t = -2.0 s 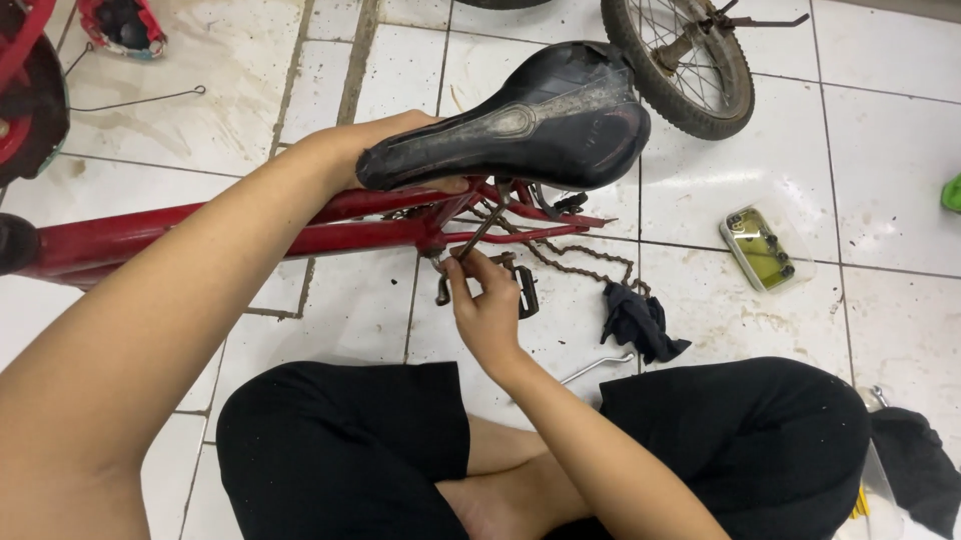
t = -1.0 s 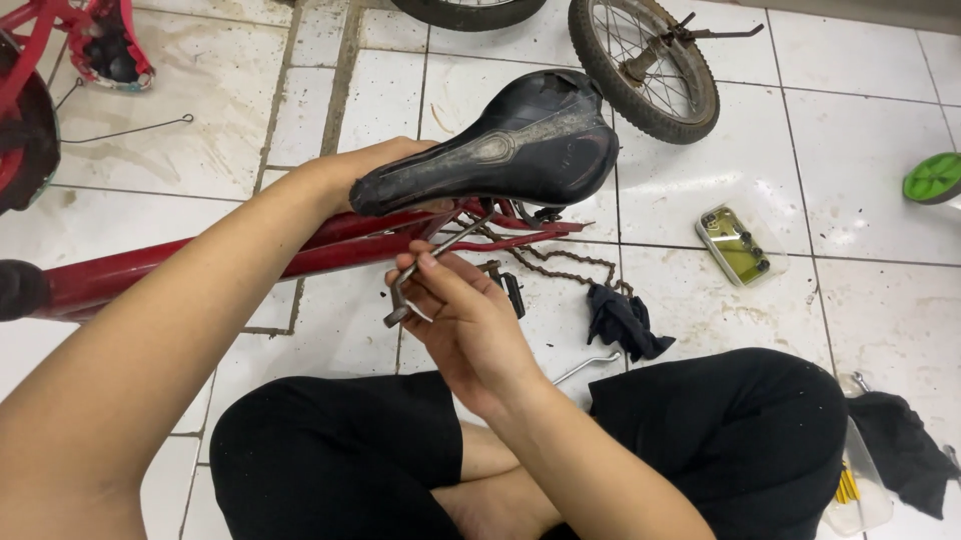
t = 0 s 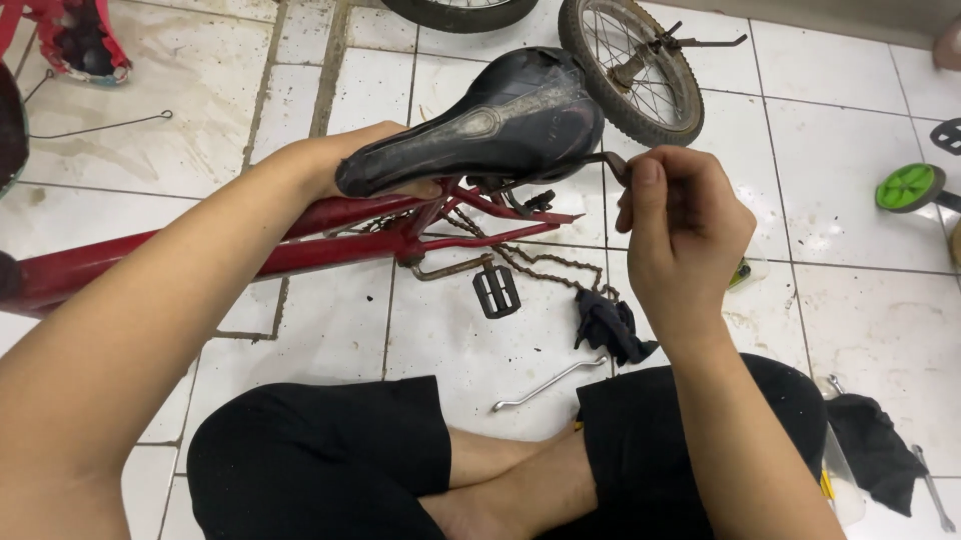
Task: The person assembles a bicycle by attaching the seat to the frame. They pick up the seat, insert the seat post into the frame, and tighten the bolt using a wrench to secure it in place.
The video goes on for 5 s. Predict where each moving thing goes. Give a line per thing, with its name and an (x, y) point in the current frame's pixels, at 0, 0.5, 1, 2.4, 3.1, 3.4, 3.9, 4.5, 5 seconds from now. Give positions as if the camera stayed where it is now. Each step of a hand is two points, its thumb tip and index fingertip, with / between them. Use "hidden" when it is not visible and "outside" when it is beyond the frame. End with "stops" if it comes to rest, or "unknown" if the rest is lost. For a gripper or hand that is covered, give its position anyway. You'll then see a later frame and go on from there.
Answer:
dark offset ring wrench: (583, 160) (581, 172) (572, 212) (504, 229) (434, 231) (487, 190) (587, 112) (523, 181) (423, 196)
red bicycle frame with black saddle: (323, 234) (319, 239) (322, 234) (312, 243) (337, 223) (343, 224) (328, 201) (317, 187) (317, 185)
left hand: (442, 211)/(452, 199) (447, 202)/(452, 192) (449, 208)/(455, 185) (365, 223)/(320, 211) (401, 195)/(350, 194) (405, 216)/(361, 199) (337, 203)/(340, 179) (320, 180)/(329, 170) (325, 177)/(330, 173)
right hand: (650, 162)/(640, 172) (681, 165)/(664, 175) (642, 223)/(625, 229) (518, 255)/(526, 263) (378, 282)/(397, 291) (505, 178)/(490, 216) (656, 79)/(622, 130) (529, 210)/(530, 204) (379, 245)/(370, 240)

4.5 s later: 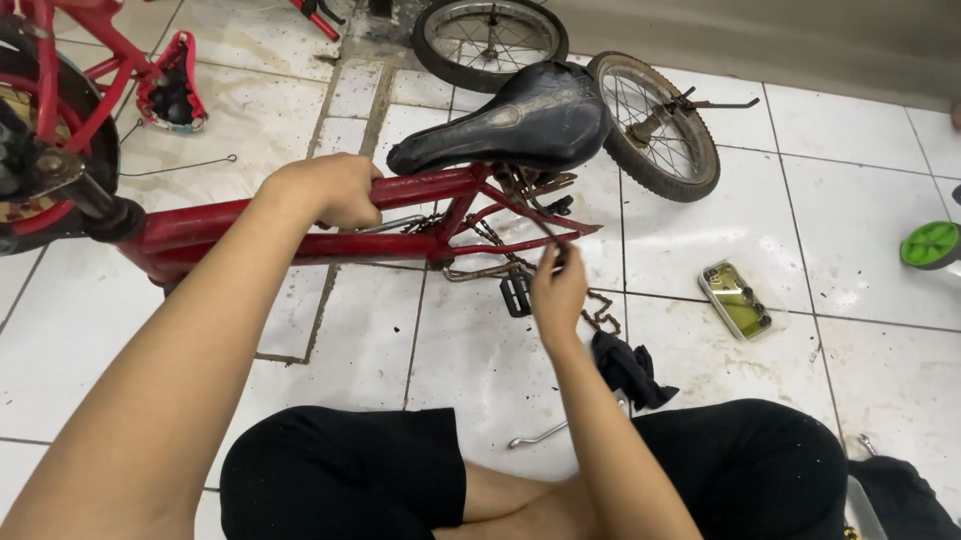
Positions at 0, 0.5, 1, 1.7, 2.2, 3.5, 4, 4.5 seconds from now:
dark offset ring wrench: (542, 226) (450, 236) (515, 260) (527, 197) (523, 192) (459, 233) (433, 192) (454, 205)
right hand: (546, 254)/(548, 248) (408, 278)/(400, 274) (538, 275)/(510, 302) (525, 199)/(517, 204) (518, 191)/(511, 194) (504, 185)/(478, 200) (494, 166)/(481, 165) (460, 203)/(463, 196)

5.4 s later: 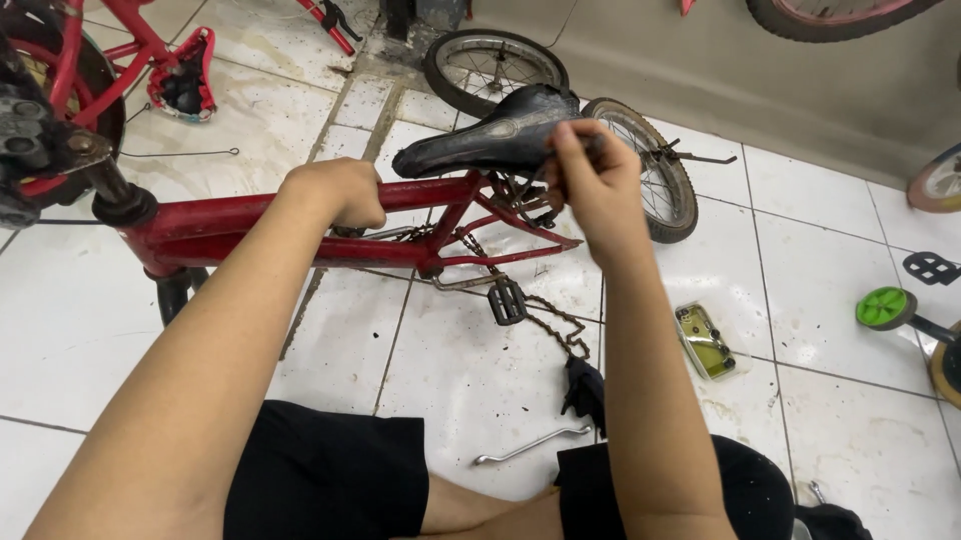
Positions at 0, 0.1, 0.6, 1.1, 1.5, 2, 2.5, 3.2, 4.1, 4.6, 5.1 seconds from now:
dark offset ring wrench: (544, 170) (560, 177) (544, 279) (535, 233) (516, 236) (513, 229) (481, 234) (456, 213) (433, 294) (542, 234) (542, 214)
left hand: (359, 220)/(365, 212) (362, 221)/(367, 212) (378, 232)/(371, 215) (401, 232)/(373, 204) (408, 236)/(372, 205) (408, 239)/(376, 201) (397, 236)/(377, 201) (370, 231)/(380, 207) (381, 238)/(378, 216) (387, 244)/(375, 216) (380, 240)/(372, 215)
right hand: (563, 133)/(546, 143) (618, 155)/(588, 173) (565, 293)/(561, 272) (541, 261)/(535, 278) (519, 254)/(511, 271) (514, 235)/(503, 255) (476, 241)/(451, 266) (475, 188)/(465, 190) (436, 330)/(429, 338) (550, 242)/(557, 252) (551, 217)/(559, 216)

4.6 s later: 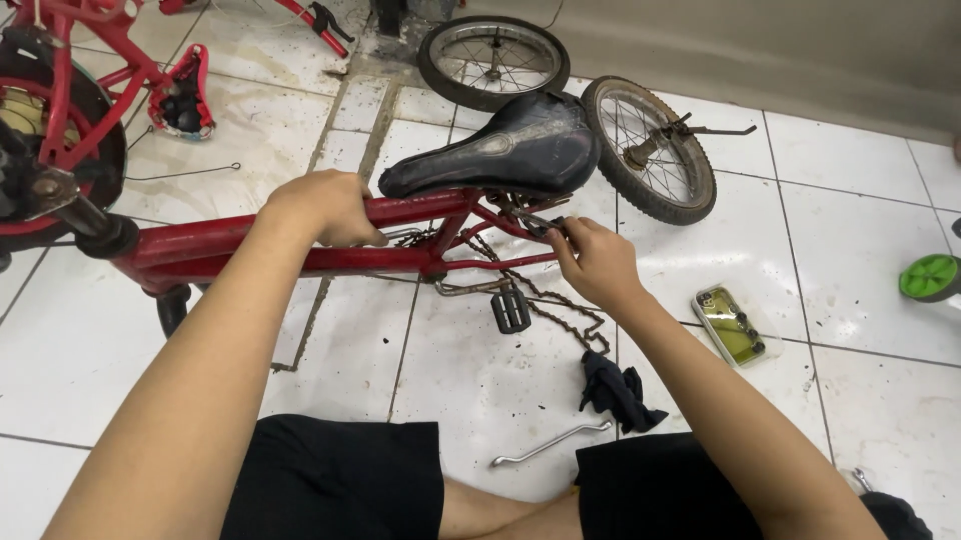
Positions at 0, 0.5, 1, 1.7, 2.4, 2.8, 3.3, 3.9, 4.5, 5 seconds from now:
dark offset ring wrench: (544, 224) (542, 203) (523, 226) (482, 247) (474, 227) (484, 261) (543, 223) (539, 207) (494, 234) (502, 229)
left hand: (378, 248)/(365, 219) (370, 244)/(363, 219) (364, 240)/(362, 217) (370, 248)/(366, 218) (367, 239)/(371, 210) (369, 236)/(372, 210) (367, 239)/(372, 208) (363, 235)/(371, 207) (366, 228)/(366, 208) (364, 239)/(366, 214)
right hand: (552, 232)/(560, 241) (551, 205)/(560, 203) (517, 244)/(519, 261) (484, 204)/(500, 211) (480, 189)/(469, 195) (476, 277)/(445, 305) (556, 227)/(569, 242) (550, 210)/(558, 221) (493, 244)/(468, 276) (515, 191)/(527, 191)

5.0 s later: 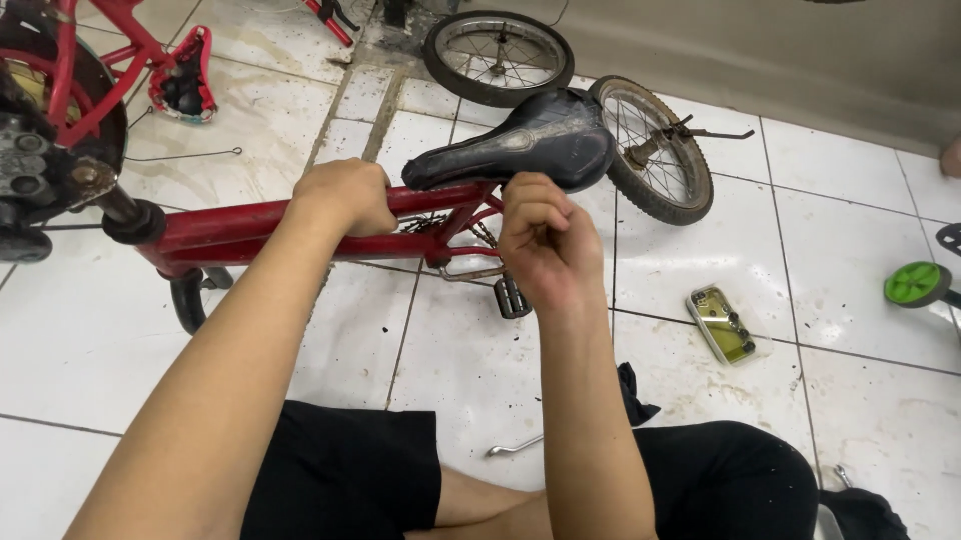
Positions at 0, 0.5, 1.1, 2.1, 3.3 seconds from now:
dark offset ring wrench: (514, 221) (530, 212) (550, 197) hidden (576, 215)
left hand: (378, 226)/(380, 201) (380, 223)/(379, 200) (382, 236)/(390, 204) (391, 239)/(393, 204) (393, 233)/(399, 205)
right hand: (532, 184)/(546, 184) (524, 177)/(506, 172) (597, 165)/(588, 173) (573, 165)/(598, 168) (613, 212)/(607, 220)

